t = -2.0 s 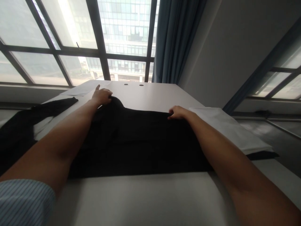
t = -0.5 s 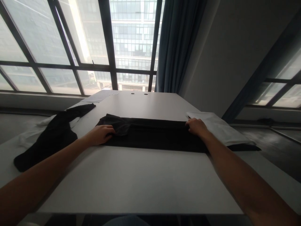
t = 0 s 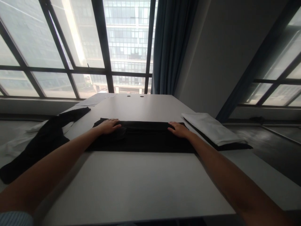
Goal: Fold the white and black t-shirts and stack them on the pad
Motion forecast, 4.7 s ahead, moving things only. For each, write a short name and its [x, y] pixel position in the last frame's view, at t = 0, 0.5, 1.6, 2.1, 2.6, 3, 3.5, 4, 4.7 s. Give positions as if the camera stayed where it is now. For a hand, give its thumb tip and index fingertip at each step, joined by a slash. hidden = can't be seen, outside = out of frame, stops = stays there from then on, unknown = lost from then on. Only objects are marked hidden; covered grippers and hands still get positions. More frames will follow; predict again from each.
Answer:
plain black t-shirt: [142, 136] [138, 131] [133, 133] [134, 133] [134, 134] [134, 134] [134, 133] [142, 134] [144, 141]
left hand: [120, 126]/[119, 121] [107, 124]/[104, 120] [82, 137]/[78, 139] unknown
right hand: [169, 127]/[168, 123] [174, 129]/[175, 125] [183, 126]/[184, 130] [177, 128]/[180, 129] [182, 132]/[179, 126] [183, 136]/[182, 127] [160, 135]/[160, 128] [167, 147]/[171, 139] [160, 136]/[158, 130]

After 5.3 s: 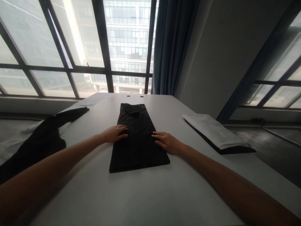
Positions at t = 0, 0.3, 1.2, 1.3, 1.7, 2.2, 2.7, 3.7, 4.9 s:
left hand: [127, 135]/[129, 130] [116, 157]/[123, 143] [114, 158]/[117, 158] [112, 160]/[116, 158] [113, 128]/[115, 130] [116, 147]/[120, 126] [117, 152]/[120, 144] [120, 141]/[119, 134] [130, 161]/[137, 146]
right hand: [155, 142]/[150, 137] [157, 144]/[152, 137] [160, 147]/[159, 149] [161, 150]/[160, 150] [156, 128]/[156, 128] [156, 142]/[152, 133] [155, 142]/[151, 133] [153, 136]/[152, 130] [142, 150]/[139, 140]

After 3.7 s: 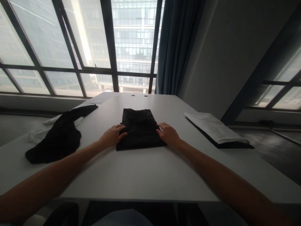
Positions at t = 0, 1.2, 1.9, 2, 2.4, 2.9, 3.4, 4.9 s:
left hand: [127, 133]/[126, 127] [136, 150]/[142, 138] [135, 144]/[138, 133] [132, 139]/[134, 130] [118, 135]/[123, 132] [121, 138]/[125, 139] [124, 129]/[123, 125] [129, 133]/[130, 129]
right hand: [157, 130]/[155, 125] [146, 141]/[143, 133] [146, 139]/[145, 131] [148, 137]/[147, 129] [161, 134]/[155, 129] [162, 136]/[157, 137] [158, 130]/[158, 124] [144, 137]/[143, 134]

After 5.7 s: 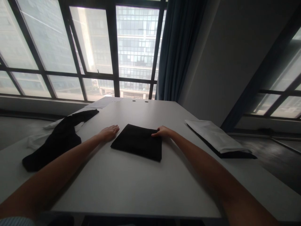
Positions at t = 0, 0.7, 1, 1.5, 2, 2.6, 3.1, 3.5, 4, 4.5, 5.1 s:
plain black t-shirt: [140, 142] [160, 125] [161, 125] [169, 116] [184, 114] [182, 116] stops
black t-shirt with white and yellow print: [59, 139] [59, 139] [59, 139] [59, 139] [59, 139] [59, 139] [90, 138] [118, 137] [131, 141] [142, 150] [141, 148]
left hand: [119, 129]/[120, 128] [118, 130]/[120, 130] [118, 130]/[120, 129] [119, 131]/[119, 129] [119, 132]/[120, 129] [99, 126]/[93, 122] unknown
right hand: [151, 136]/[155, 133] [165, 125]/[167, 122] [160, 132]/[160, 127] [163, 120]/[164, 117] [178, 117]/[180, 115] [167, 131]/[167, 128] [167, 132]/[168, 129] [167, 133]/[165, 127] [155, 136]/[152, 127] [155, 134]/[152, 127] [162, 136]/[160, 134]

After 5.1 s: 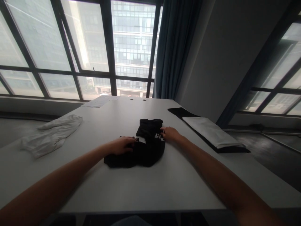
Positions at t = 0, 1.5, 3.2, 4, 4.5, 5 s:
black t-shirt with white and yellow print: [141, 146] [136, 139] [136, 127] [133, 142] [134, 149] [135, 147]
left hand: [132, 151]/[137, 146] [110, 130]/[108, 129] [100, 130]/[100, 130] [96, 155]/[107, 135] [105, 133]/[103, 136] [99, 128]/[101, 126]
right hand: [161, 134]/[159, 132] [183, 124]/[187, 123] [172, 132]/[175, 134] [175, 149]/[169, 138] [169, 134]/[171, 135] [169, 125]/[166, 122]

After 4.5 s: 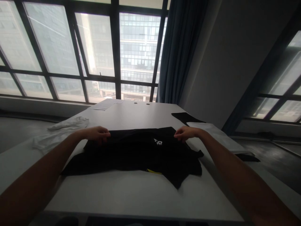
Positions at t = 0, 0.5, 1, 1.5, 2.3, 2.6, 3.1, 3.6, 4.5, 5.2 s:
black t-shirt with white and yellow print: [139, 152] [139, 151] [137, 154] [138, 154] [136, 153] [136, 153] [139, 138] [140, 132] stops
left hand: [110, 135]/[108, 138] [104, 130]/[106, 128] [108, 140]/[105, 137] [101, 145]/[101, 143] [120, 123]/[118, 119] [118, 129]/[115, 124] [122, 122]/[119, 118] [121, 132]/[120, 127] [98, 147]/[92, 148] [96, 139]/[96, 140]
right hand: [173, 138]/[175, 139] [173, 129]/[170, 127] [167, 131]/[170, 131] [169, 132]/[174, 130] [159, 126]/[160, 121] [160, 130]/[163, 126] [159, 122]/[162, 120] [164, 136]/[162, 133] [187, 154]/[185, 153] [177, 144]/[177, 145]

